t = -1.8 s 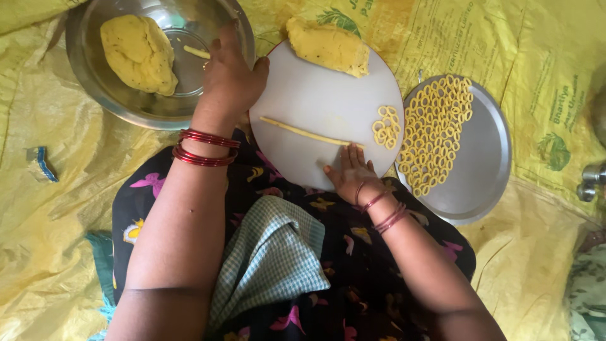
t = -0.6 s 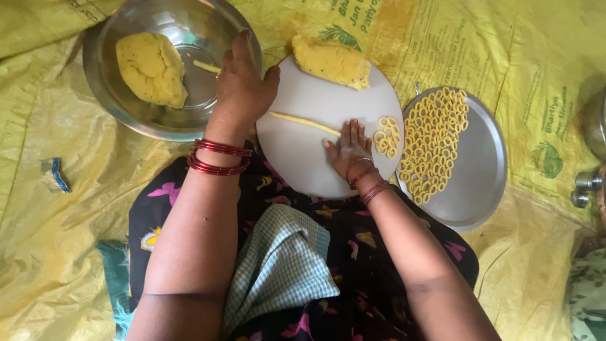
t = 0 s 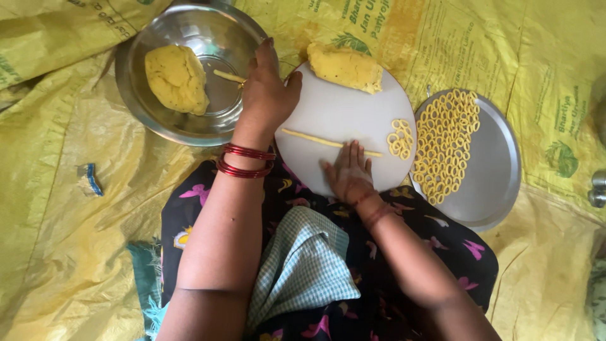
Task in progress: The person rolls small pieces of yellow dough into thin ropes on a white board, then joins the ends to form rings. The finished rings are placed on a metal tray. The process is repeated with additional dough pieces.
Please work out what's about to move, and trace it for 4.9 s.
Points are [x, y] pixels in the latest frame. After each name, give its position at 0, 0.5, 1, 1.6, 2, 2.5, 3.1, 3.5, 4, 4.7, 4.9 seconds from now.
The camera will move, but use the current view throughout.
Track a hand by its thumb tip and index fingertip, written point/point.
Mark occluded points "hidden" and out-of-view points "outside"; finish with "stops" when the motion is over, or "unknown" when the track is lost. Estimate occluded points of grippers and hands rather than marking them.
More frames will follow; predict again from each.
long yellow dough rope: [331, 143] [332, 145] [340, 126] [342, 135] [343, 135] [335, 134] [331, 139] [335, 127] [331, 139] stops
left hand: [297, 76]/[265, 35] [299, 74]/[266, 37] [302, 79]/[269, 40] [326, 89]/[294, 50] [344, 92]/[313, 48] [296, 80]/[260, 41] [296, 76]/[263, 33] [296, 75]/[261, 32] [296, 75]/[260, 32] [297, 74]/[262, 29] [298, 73]/[264, 28]
right hand: [325, 163]/[349, 143] [329, 167]/[350, 147] [333, 134]/[356, 116] [363, 139]/[366, 127] [362, 141]/[376, 135] [311, 153]/[336, 133] [312, 162]/[330, 141] [310, 138]/[331, 114] [303, 163]/[322, 137] [304, 149]/[324, 123] [295, 158]/[315, 130]

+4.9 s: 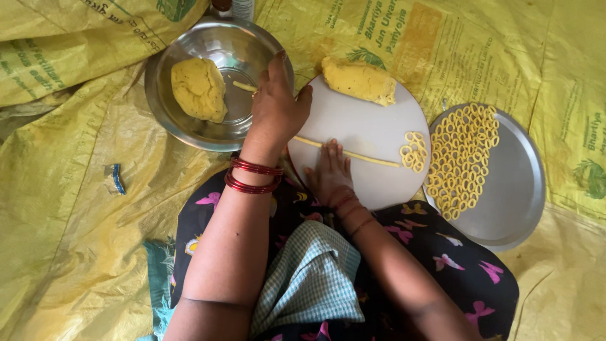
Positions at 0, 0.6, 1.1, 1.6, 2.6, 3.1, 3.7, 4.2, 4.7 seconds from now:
long yellow dough rope: [345, 152] [350, 144] [348, 142] [340, 155] [341, 156] [343, 135] [341, 149] [348, 130] [340, 146]
right hand: [307, 170]/[328, 143] [310, 160]/[329, 130] [302, 140]/[324, 115] [297, 175]/[315, 145] [294, 171]/[309, 142] [290, 131]/[305, 106] [308, 170]/[334, 145] [304, 130]/[325, 108] [302, 175]/[324, 149]

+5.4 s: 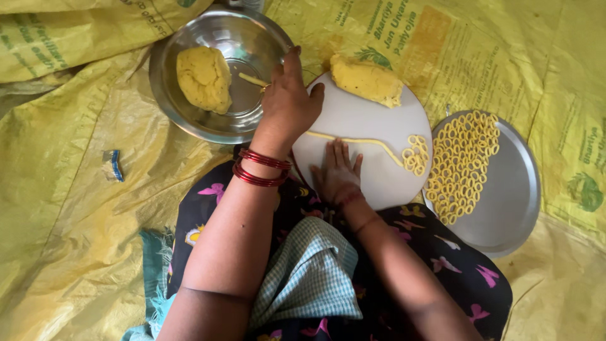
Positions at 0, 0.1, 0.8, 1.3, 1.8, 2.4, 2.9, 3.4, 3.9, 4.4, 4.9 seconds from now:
long yellow dough rope: [352, 140] [352, 141] [358, 141] [389, 143] [399, 150] [370, 137] [358, 137] [353, 151] [356, 139] [352, 146] [351, 146]
curved yellow dough rope piece: hidden hidden hidden [304, 131] [250, 82] [262, 58] [255, 66] [248, 74] [241, 82] [243, 75] [243, 75]
left hand: [320, 89]/[295, 46] [320, 90]/[296, 47] [356, 135]/[351, 109] [314, 88]/[312, 88] [239, 45]/[200, 23] [286, 52]/[250, 20] [294, 55]/[258, 20] [301, 58]/[266, 20] [314, 70]/[282, 27] [336, 87]/[310, 40] [338, 88]/[310, 39]
right hand: [315, 168]/[333, 143] [326, 164]/[339, 144] [369, 130]/[359, 130] [397, 129]/[386, 128] [409, 126]/[400, 123] [399, 110]/[382, 116] [349, 149]/[370, 131] [346, 183]/[367, 165] [355, 156]/[376, 135] [342, 165]/[364, 147] [339, 169]/[362, 149]

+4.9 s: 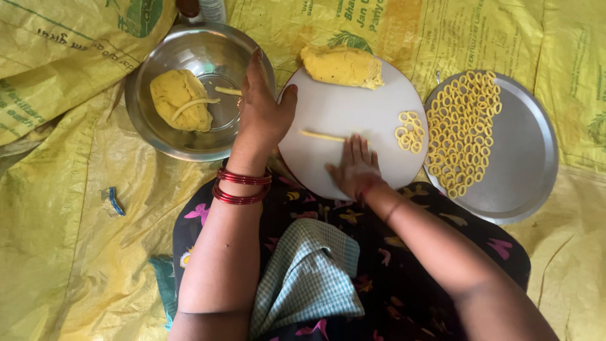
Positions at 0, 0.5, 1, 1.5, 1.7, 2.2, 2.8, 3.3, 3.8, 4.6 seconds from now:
long yellow dough rope: [335, 138] [334, 130] [335, 141] [337, 122] [338, 124] [333, 134] [332, 143] [331, 122] [331, 144] [332, 143]
right hand: [326, 165]/[349, 139] [329, 140]/[354, 119] [330, 166]/[354, 142] [334, 132]/[358, 109] [335, 144]/[357, 118] [313, 153]/[337, 128] [317, 171]/[336, 144] [303, 126]/[323, 100] [302, 176]/[319, 145] [299, 174]/[313, 142]

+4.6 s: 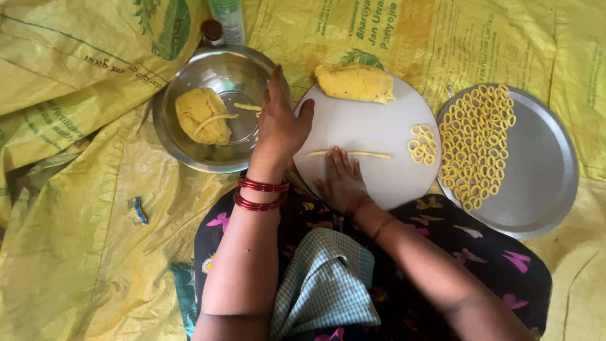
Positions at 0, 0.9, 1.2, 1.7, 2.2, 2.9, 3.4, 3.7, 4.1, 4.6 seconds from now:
long yellow dough rope: [348, 153] [348, 153] [348, 153] [346, 141] [346, 139] [347, 143] [347, 140] [345, 142] [347, 150] [345, 154]
right hand: [317, 184]/[330, 153] [313, 181]/[324, 151] [305, 180]/[318, 148] [298, 171]/[313, 137] [298, 159]/[309, 127] [317, 183]/[330, 151] [301, 151]/[314, 118] [310, 183]/[320, 149] [297, 165]/[311, 133] [313, 184]/[317, 157]

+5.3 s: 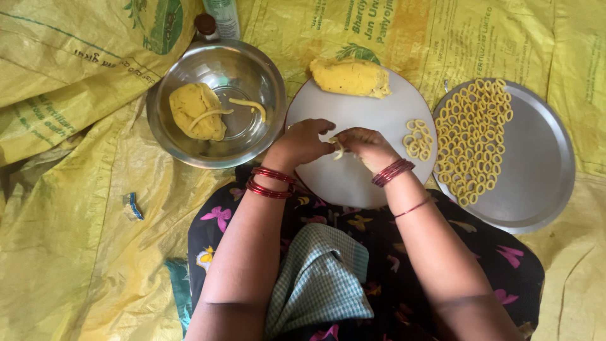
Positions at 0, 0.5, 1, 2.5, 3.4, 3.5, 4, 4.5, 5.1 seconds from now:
long yellow dough rope: [338, 148] [320, 154] [379, 133] [381, 107] stops
short yellow dough rope piece: hidden hidden [321, 132] hidden hidden hidden [347, 144] [345, 158] hidden
left hand: [334, 145]/[331, 128] [326, 140]/[321, 140] [322, 132]/[316, 136] [308, 100]/[284, 65] [309, 91]/[276, 54] stops
right hand: [343, 139]/[337, 139] [353, 141]/[349, 125] [374, 120]/[372, 113] [316, 146]/[315, 115] [312, 125]/[314, 94] [310, 144]/[310, 114] [302, 135]/[308, 101] [308, 175]/[306, 143] [320, 166]/[318, 133]

